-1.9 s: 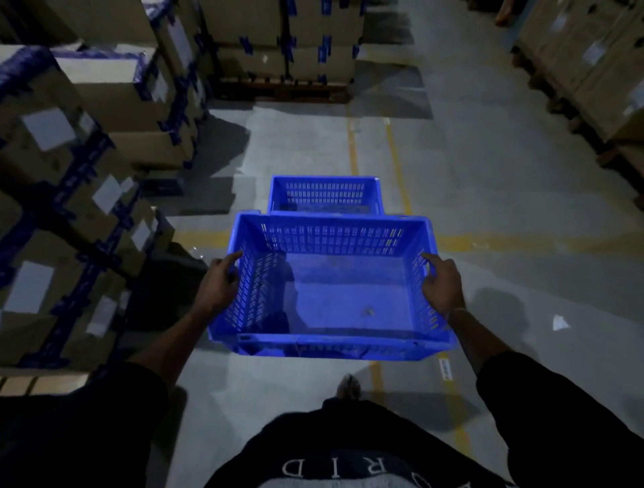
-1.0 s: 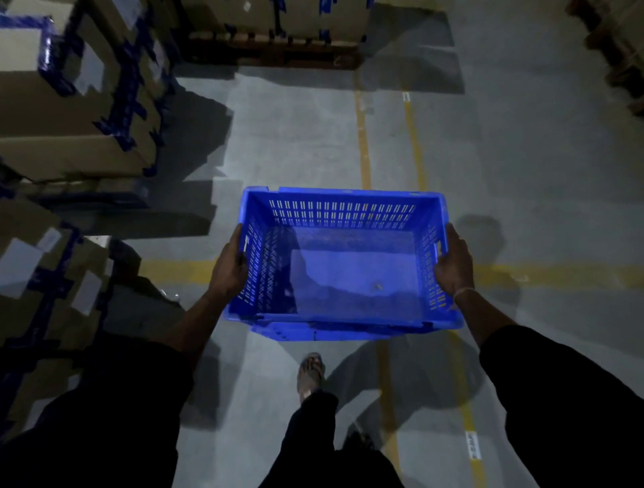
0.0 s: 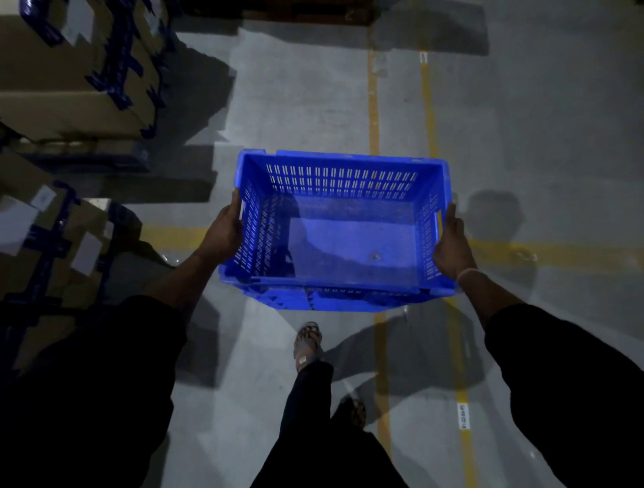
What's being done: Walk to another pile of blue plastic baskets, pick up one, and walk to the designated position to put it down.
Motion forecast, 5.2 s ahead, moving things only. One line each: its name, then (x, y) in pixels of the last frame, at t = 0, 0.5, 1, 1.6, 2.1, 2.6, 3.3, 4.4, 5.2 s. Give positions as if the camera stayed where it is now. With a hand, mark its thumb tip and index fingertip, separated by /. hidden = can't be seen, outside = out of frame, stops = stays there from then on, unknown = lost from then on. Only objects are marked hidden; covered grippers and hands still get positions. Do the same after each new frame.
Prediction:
blue plastic basket with slotted sides: (341, 227) (341, 228) (339, 231) (341, 228) (342, 225) (341, 238) (334, 277) (334, 277) hidden
left hand: (254, 218)/(242, 186) (254, 231)/(237, 191) (254, 237)/(234, 195) (271, 245)/(245, 208) (275, 246)/(249, 204) (289, 262)/(260, 214) (400, 386)/(409, 312) outside unknown
right hand: (441, 247)/(455, 201) (440, 243)/(452, 198) (437, 244)/(452, 201) (405, 251)/(436, 215) (404, 251)/(431, 219) (407, 262)/(439, 222) (491, 430)/(558, 417) outside unknown

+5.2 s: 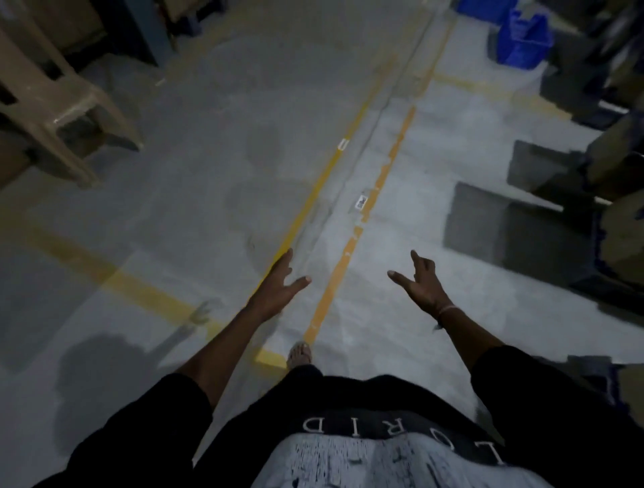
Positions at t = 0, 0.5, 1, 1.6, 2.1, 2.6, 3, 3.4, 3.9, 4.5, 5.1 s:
left hand: (310, 279)/(290, 251) (344, 164)/(336, 145) (394, 76)/(384, 66) (411, 4)/(406, 2) outside outside outside outside outside outside outside
right hand: (390, 271)/(412, 253) (411, 176)/(434, 178) (450, 90)/(468, 95) (455, 20)/(472, 33) outside/(493, 1) outside outside outside outside outside outside/(554, 1)

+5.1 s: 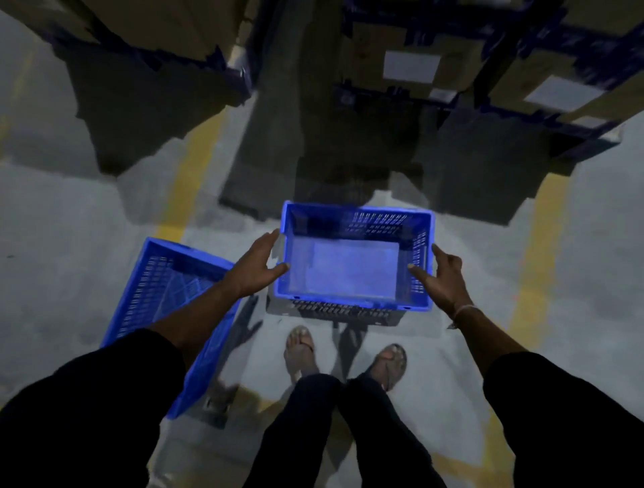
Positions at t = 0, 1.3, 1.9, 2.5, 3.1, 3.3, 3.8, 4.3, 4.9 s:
blue plastic basket with broken rim: (354, 257) (392, 262) (567, 368) outside outside outside outside hidden hidden
left hand: (289, 265)/(275, 231) (311, 240)/(302, 189) (383, 264)/(438, 131) outside unknown
right hand: (410, 267)/(434, 249) (480, 287)/(508, 260) outside outside unknown

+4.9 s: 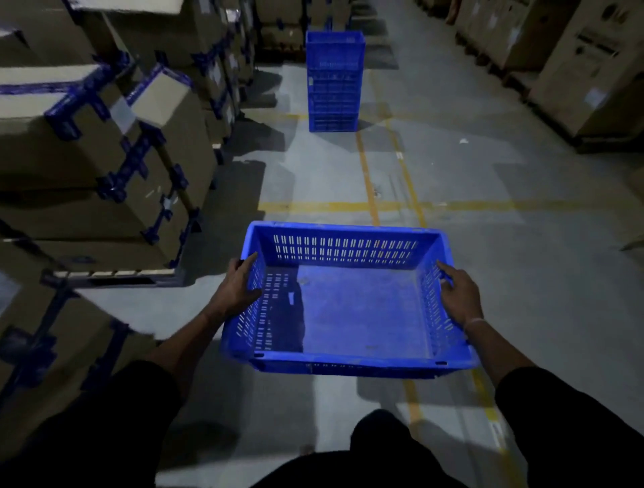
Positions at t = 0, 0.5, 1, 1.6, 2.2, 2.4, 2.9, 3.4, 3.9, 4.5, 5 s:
blue plastic basket with broken rim: (348, 300) (356, 180) (354, 118) (342, 73) (347, 40) (345, 34) (337, 13) (339, 5) (337, 9) stops
left hand: (261, 291)/(254, 254) (293, 177)/(285, 152) (304, 119)/(296, 100) (301, 72)/(297, 58) (311, 45)/(307, 33) (312, 38)/(307, 26) (307, 15)/(305, 4) (310, 8)/outside (311, 13)/(309, 3) (307, 15)/(306, 6) (313, 18)/(311, 5)
right hand: (445, 284)/(441, 267) (425, 171)/(422, 161) (410, 110)/(408, 103) (388, 70)/(387, 65) (385, 37)/(383, 33) (381, 30)/(380, 27) (371, 11)/(370, 8) (367, 1)/outside (365, 8)/(364, 5) (362, 11)/(362, 8) (362, 15)/(363, 9)

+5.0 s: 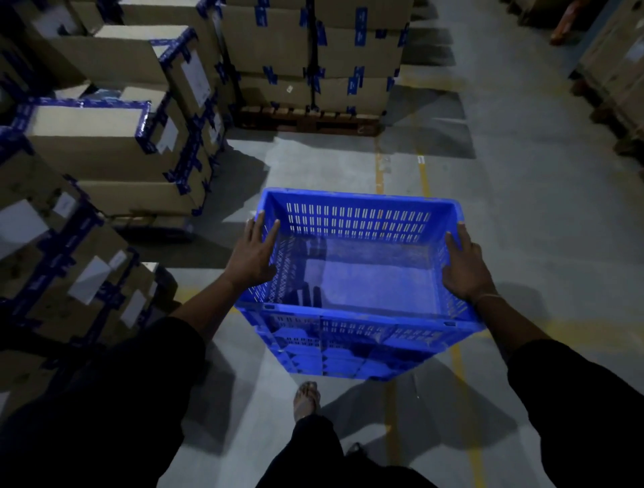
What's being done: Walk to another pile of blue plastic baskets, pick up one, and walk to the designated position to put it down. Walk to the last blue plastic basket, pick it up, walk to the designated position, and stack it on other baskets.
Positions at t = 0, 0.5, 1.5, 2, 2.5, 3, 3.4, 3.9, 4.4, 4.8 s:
left hand: (274, 272)/(274, 222) (283, 271)/(266, 220) (374, 268)/(372, 218) (434, 342)/(452, 296) outside outside unknown
right hand: (446, 271)/(452, 240) (435, 267)/(450, 237) (499, 296)/(540, 280) (547, 468)/(601, 485) outside unknown

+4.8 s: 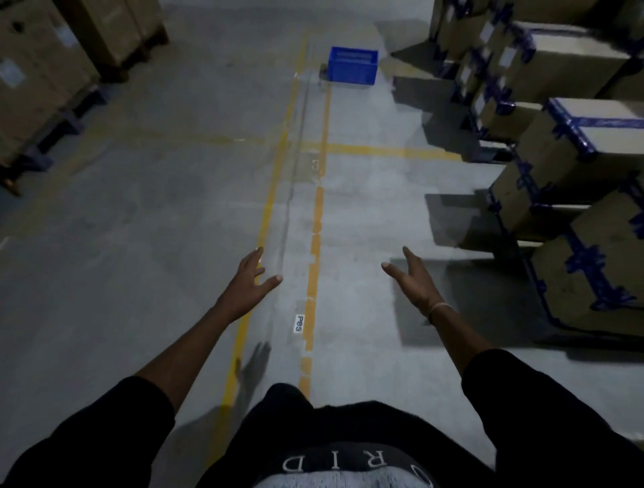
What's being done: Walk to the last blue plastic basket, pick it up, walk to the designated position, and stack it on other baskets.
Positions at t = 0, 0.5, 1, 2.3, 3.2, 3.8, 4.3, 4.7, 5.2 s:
blue plastic basket with lattice bottom: (352, 65) (352, 65) (352, 65) (352, 65) (352, 65) (352, 65) (354, 65) (353, 78) (360, 58)
left hand: (281, 277)/(262, 249) (294, 161)/(283, 147) (316, 95)/(308, 85) (338, 2)/outside outside outside (342, 39)/(336, 39) (339, 54)/(333, 54) (339, 32)/(338, 28)
right hand: (385, 263)/(404, 247) (375, 150)/(392, 150) (382, 90)/(397, 93) outside/(390, 1) outside outside/(379, 3) (368, 40)/(375, 45) (369, 54)/(376, 57) (380, 34)/(385, 33)

